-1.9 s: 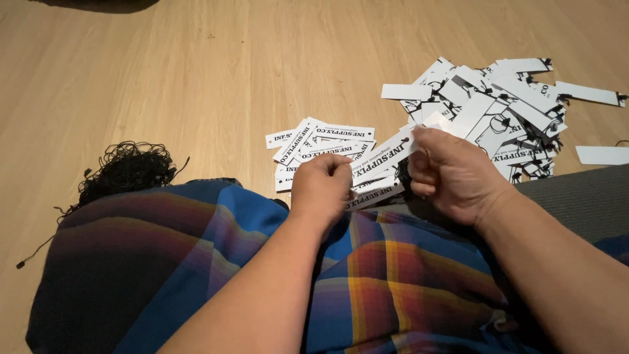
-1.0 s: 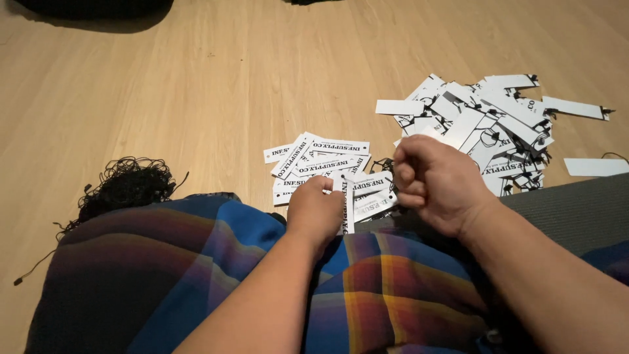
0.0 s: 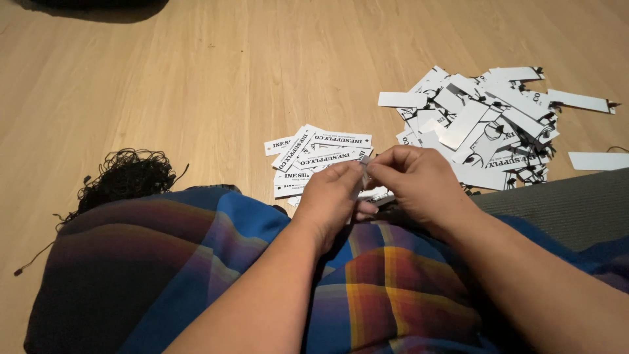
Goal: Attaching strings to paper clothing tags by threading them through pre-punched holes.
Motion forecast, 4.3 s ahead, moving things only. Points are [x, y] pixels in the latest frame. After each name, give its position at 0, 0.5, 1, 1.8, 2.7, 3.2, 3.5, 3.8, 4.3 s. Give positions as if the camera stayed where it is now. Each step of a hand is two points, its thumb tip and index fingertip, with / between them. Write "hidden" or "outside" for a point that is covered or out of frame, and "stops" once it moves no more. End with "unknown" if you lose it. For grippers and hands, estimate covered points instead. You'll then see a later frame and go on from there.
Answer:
white paper clothing tag: [362, 183] [359, 187] [359, 185] [359, 195] [358, 192] [353, 191] [356, 198] [358, 196] [362, 200]
black tag string: [364, 165] [365, 152] [361, 159] [359, 175] [363, 169] [357, 161] [359, 169] [361, 165] [368, 164]
left hand: [364, 165]/[367, 168] [354, 157]/[363, 153] [361, 164]/[362, 156] [356, 170]/[365, 174] [369, 165]/[375, 176] [350, 154]/[362, 156] [360, 150]/[378, 166] [357, 158]/[363, 165] [365, 152]/[378, 168]
right hand: [368, 169]/[365, 170] [367, 163]/[361, 159] [370, 166]/[368, 166] [362, 181]/[361, 184] [354, 184]/[354, 187] [361, 166]/[356, 169] [354, 174]/[348, 176] [367, 169]/[362, 174] [359, 173]/[353, 181]

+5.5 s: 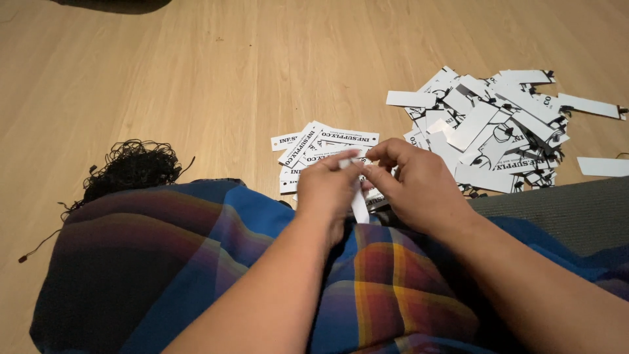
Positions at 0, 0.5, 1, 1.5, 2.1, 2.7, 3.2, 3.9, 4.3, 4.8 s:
white paper clothing tag: [358, 195] [393, 139] [480, 122] stops
white paper clothing tag: hidden hidden hidden hidden hidden hidden hidden hidden [342, 170] [344, 154]
black tag string: [365, 163] [404, 169] hidden hidden hidden hidden hidden hidden hidden hidden
black tag string: hidden hidden hidden hidden hidden hidden hidden hidden [409, 189] [400, 163]
left hand: [364, 167]/[362, 152] [334, 142]/[334, 153] [336, 207]/[338, 202] [365, 183]/[370, 186] [318, 168]/[322, 171] [346, 175]/[353, 183] [351, 187]/[350, 196] [327, 185]/[324, 186] [336, 193]/[333, 196] [340, 163]/[338, 156]
right hand: [369, 171]/[367, 163] [397, 166]/[400, 165] [402, 199]/[402, 193] [392, 172]/[387, 173] [412, 177]/[414, 185] [433, 179]/[428, 162] [379, 194]/[377, 192] [400, 206]/[399, 204] [410, 194]/[415, 202] [407, 158]/[406, 161]

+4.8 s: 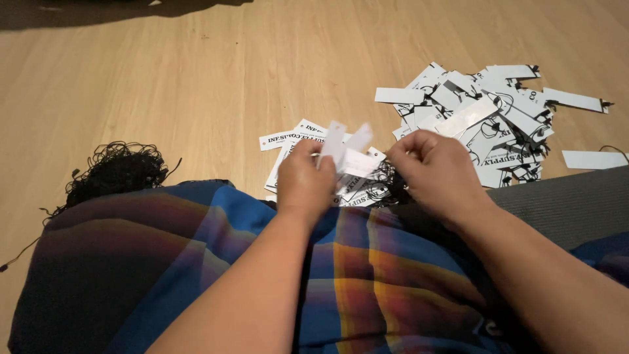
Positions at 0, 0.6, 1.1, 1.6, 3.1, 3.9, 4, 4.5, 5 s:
white paper clothing tag: [332, 152] [360, 166] [373, 162] [378, 161] [343, 180] [359, 194] [366, 192] [371, 198] [382, 197]
black tag string: [388, 160] [392, 142] [388, 145] [391, 145] [388, 141] [380, 168] [383, 169] [383, 162] [396, 171]
left hand: [328, 161]/[327, 154] [342, 158]/[348, 153] [364, 162]/[370, 156] [366, 164]/[375, 158] [346, 152]/[344, 153] [376, 172]/[374, 172] [389, 172]/[374, 169] [380, 161]/[382, 159] [403, 170]/[388, 166]
right hand: [395, 155]/[394, 158] [398, 145]/[393, 144] [396, 152]/[392, 151] [397, 149]/[394, 147] [443, 129]/[462, 146] [386, 175]/[383, 177] [386, 173]/[383, 174] [379, 169]/[378, 167] [398, 173]/[393, 179]

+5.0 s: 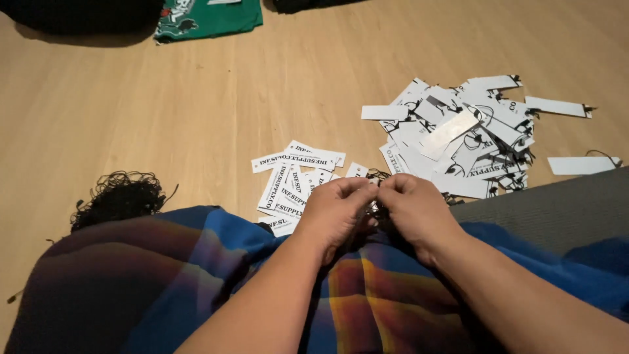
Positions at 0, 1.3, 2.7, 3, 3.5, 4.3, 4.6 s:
white paper clothing tag: [367, 214] [351, 226] [346, 223] [347, 217] [366, 204] [357, 226] [352, 221]
black tag string: [377, 189] [370, 187] [360, 185] [358, 185] [370, 180] [358, 204] [356, 213]
left hand: [383, 188]/[372, 183] [380, 190]/[368, 190] [368, 190]/[358, 190] [357, 188]/[356, 187] [381, 186]/[377, 189] [358, 219]/[364, 210] [367, 233]/[361, 226]
right hand: [379, 190]/[376, 196] [360, 200]/[363, 200] [363, 199]/[366, 204] [366, 193]/[369, 198] [368, 188]/[370, 194] [360, 209]/[367, 211] [361, 216]/[369, 217]

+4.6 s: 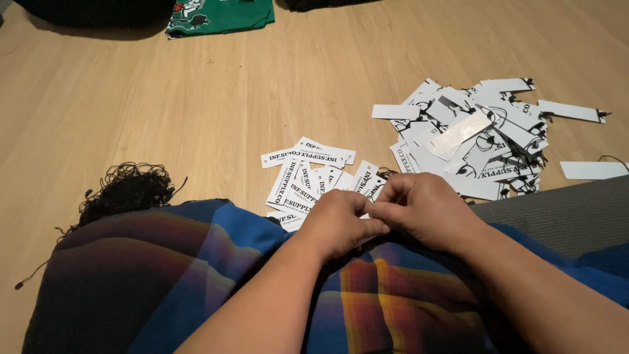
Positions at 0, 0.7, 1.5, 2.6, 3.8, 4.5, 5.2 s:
white paper clothing tag: [367, 216] [368, 202] [373, 195] [473, 157] stops
white paper clothing tag: hidden hidden hidden hidden [353, 192] [335, 192] [293, 182]
black tag string: [369, 209] [378, 196] [394, 175] hidden hidden hidden hidden
black tag string: hidden hidden hidden hidden [372, 194] [385, 162] [380, 163]
left hand: [380, 230]/[372, 223] [382, 209]/[367, 209] [362, 176]/[363, 180] [344, 215]/[345, 210] [380, 196]/[373, 192] [372, 191]/[364, 187] [314, 171]/[313, 173]
right hand: [373, 212]/[381, 214] [375, 191]/[380, 197] [397, 175]/[398, 182] [383, 214]/[378, 191] [375, 194]/[371, 197] [409, 144]/[402, 151] [443, 148]/[447, 157]

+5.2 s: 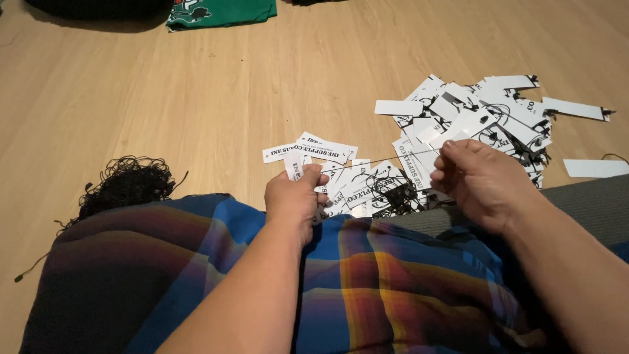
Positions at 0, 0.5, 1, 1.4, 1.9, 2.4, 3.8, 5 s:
white paper clothing tag: [296, 177] [322, 192] [312, 177] [306, 180] [349, 180] [367, 184] [376, 195] [359, 187]
black tag string: [383, 159] [400, 159] [390, 194] [405, 169] [398, 161] [392, 148] [385, 189] [372, 175]
left hand: [316, 167]/[315, 169] [345, 174]/[343, 179] [336, 166]/[336, 167] [320, 189]/[327, 185] [351, 172]/[366, 168] [383, 155]/[387, 161] [390, 203]/[396, 204] [358, 166]/[373, 181]
right hand: [446, 144]/[450, 154] [449, 121]/[461, 133] [396, 199]/[396, 205] [440, 150]/[447, 162] [400, 158]/[394, 152] [402, 150]/[402, 161] [376, 201]/[374, 196] [384, 179]/[384, 194]

